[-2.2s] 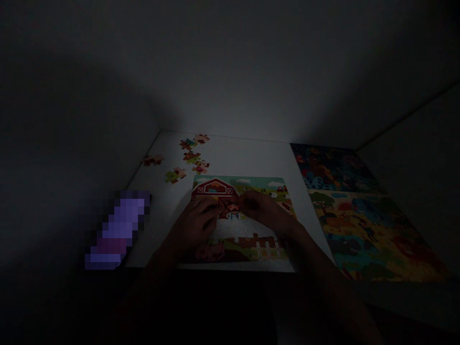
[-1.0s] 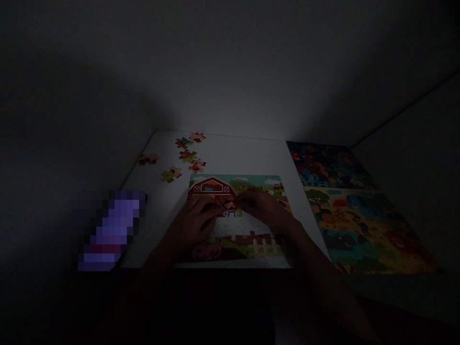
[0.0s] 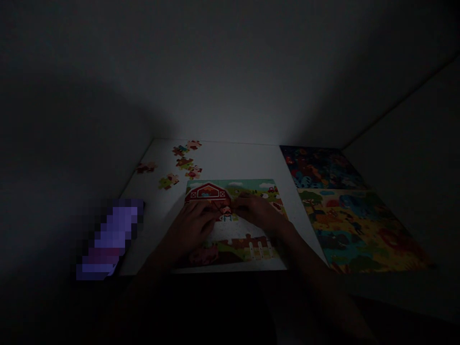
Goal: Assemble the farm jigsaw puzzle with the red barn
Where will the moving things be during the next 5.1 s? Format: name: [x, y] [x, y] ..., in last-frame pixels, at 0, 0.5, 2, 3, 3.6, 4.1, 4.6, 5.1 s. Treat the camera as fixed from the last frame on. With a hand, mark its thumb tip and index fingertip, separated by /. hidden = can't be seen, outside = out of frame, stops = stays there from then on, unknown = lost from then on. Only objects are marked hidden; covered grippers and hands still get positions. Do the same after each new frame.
left hand: [213, 220]/[223, 214] [222, 213]/[226, 208] [189, 169]/[187, 162] [190, 168]/[181, 163] [180, 163]/[175, 161] [185, 155]/[184, 150] [196, 150]/[192, 148] [196, 174]/[199, 164]
right hand: [234, 210]/[229, 212] [234, 210]/[229, 210] [261, 181]/[258, 180] [264, 180]/[262, 178] stops

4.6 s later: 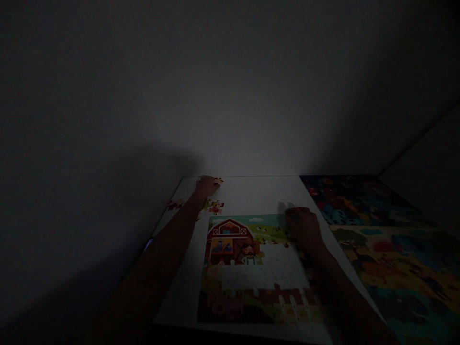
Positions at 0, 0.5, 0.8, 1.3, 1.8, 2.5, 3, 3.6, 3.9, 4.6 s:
red, pink and green jigsaw piece: [216, 207] [216, 207] [219, 202] [219, 202] [219, 201] [253, 212] [265, 224] [272, 241] [268, 248] [268, 255]
left hand: [218, 186]/[215, 183] [218, 209]/[221, 198] [218, 208]/[222, 198] [219, 209]/[223, 198] [220, 209]/[220, 202] [253, 216]/[257, 211] [263, 225]/[268, 217] [260, 243]/[263, 232] [260, 263]/[261, 239] [264, 263]/[262, 245]
right hand: [288, 215]/[285, 213] [288, 215]/[285, 211] [289, 214]/[285, 211] [288, 214]/[285, 211] [289, 214]/[286, 211] [285, 213]/[283, 210] [269, 224]/[267, 217] [269, 237]/[272, 235] [268, 243]/[271, 241] [269, 248]/[272, 247]

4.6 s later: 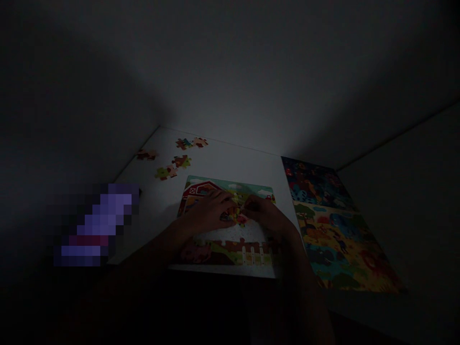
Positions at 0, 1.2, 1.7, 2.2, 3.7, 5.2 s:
left hand: [235, 223]/[236, 209] [236, 221]/[238, 209] [236, 221]/[237, 211] [235, 220]/[238, 211] [210, 194]/[210, 186] [208, 190]/[208, 186]
right hand: [242, 211]/[244, 211] [247, 201]/[246, 201] [243, 205]/[245, 198] [254, 192]/[254, 193] [267, 190]/[264, 190] [199, 147]/[207, 145]

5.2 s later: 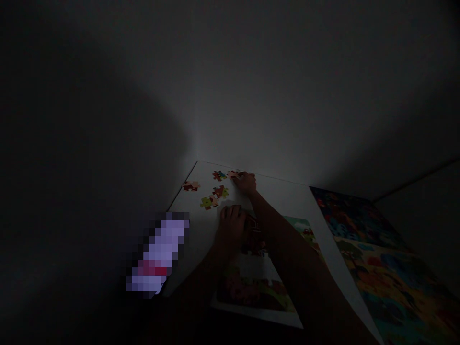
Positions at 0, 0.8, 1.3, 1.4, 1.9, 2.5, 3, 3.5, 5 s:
pale pink jigsaw piece with brown spot: [234, 174] [237, 177] [241, 178] [245, 180] [249, 187] stops
brown and pink jigsaw piece: [191, 186] [191, 186] [191, 186] [191, 186] [191, 186] [191, 186] [191, 186] [191, 186] [200, 179]
left hand: [248, 220]/[247, 216] [248, 222]/[248, 213] [248, 221]/[248, 214] [247, 221]/[248, 214] [247, 221]/[249, 215] [247, 221]/[248, 214] [232, 212]/[238, 206] [223, 209]/[217, 197] [230, 210]/[220, 195]
right hand: [233, 177]/[239, 175] [237, 182]/[243, 177] [242, 181]/[248, 180] [246, 183]/[251, 182] [251, 188]/[253, 187] [232, 192]/[229, 188] [224, 196]/[220, 185] [218, 190]/[214, 183] [200, 181]/[205, 173]

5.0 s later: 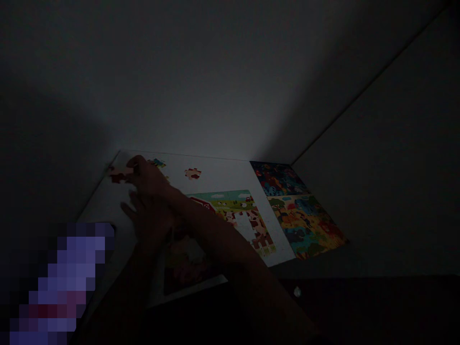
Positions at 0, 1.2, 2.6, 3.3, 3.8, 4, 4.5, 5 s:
brown and pink jigsaw piece: [121, 174] [220, 200] [224, 212] [229, 193] [232, 183] [230, 184] [234, 199] [239, 205]
left hand: [171, 202]/[156, 188] [203, 205]/[202, 189] [231, 218]/[229, 204] [228, 192]/[227, 183] [230, 189]/[226, 187] [227, 187]/[224, 190] [232, 194]/[232, 195] [232, 205]/[232, 203]
right hand: [122, 177]/[128, 167] [226, 198]/[227, 195] [243, 184]/[241, 186] [235, 196]/[233, 193] [236, 189]/[237, 189] [234, 190]/[235, 192] [238, 191]/[236, 189] [242, 195]/[244, 196]

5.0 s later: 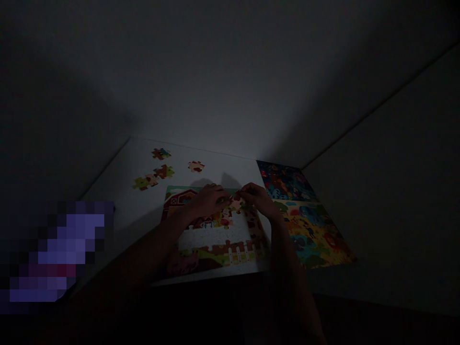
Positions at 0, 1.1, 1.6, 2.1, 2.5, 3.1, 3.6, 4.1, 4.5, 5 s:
brown and pink jigsaw piece: [236, 203] [237, 217] [236, 218] [236, 215] [236, 214] [234, 215] [234, 215] [243, 215] stops
left hand: [230, 202]/[230, 200] [229, 211]/[229, 200] [229, 213]/[230, 199] [223, 203]/[231, 198] [225, 203]/[231, 199] [231, 214]/[233, 199] [232, 215]/[233, 199] [236, 218]/[239, 205] [239, 224]/[248, 216] [239, 223]/[249, 217]
right hand: [240, 193]/[243, 195] [245, 214]/[244, 210] [241, 214]/[241, 211] [238, 216]/[240, 212] [238, 216]/[240, 213] [239, 217]/[239, 211] [241, 215]/[240, 211] [256, 210]/[253, 208] stops

